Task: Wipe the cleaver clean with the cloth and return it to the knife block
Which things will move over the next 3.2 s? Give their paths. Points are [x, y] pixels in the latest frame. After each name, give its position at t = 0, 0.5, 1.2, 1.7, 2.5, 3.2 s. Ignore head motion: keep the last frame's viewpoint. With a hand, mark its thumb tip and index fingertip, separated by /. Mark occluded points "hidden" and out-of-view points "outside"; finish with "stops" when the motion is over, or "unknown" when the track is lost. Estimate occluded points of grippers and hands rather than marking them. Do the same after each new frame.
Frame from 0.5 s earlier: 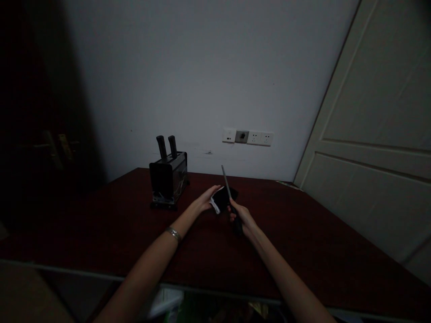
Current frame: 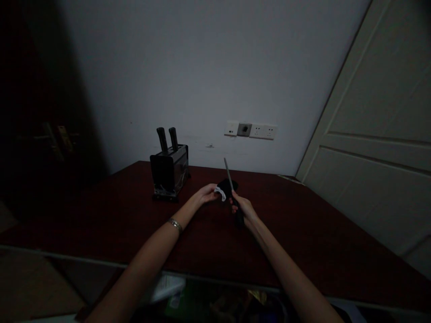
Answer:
left hand: [220, 189]/[221, 187] [227, 190]/[229, 192] [224, 184]/[226, 185] [220, 180]/[223, 180] [229, 186]/[227, 185] [231, 197]/[230, 192]

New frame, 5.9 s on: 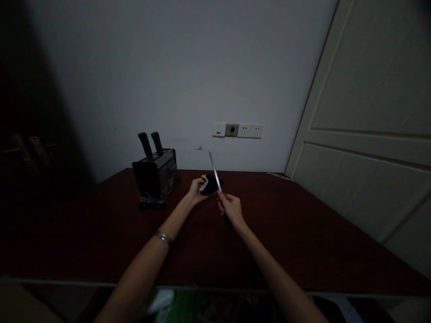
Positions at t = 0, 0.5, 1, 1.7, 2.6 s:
black and white cloth: [210, 184] [215, 189] [216, 189] stops

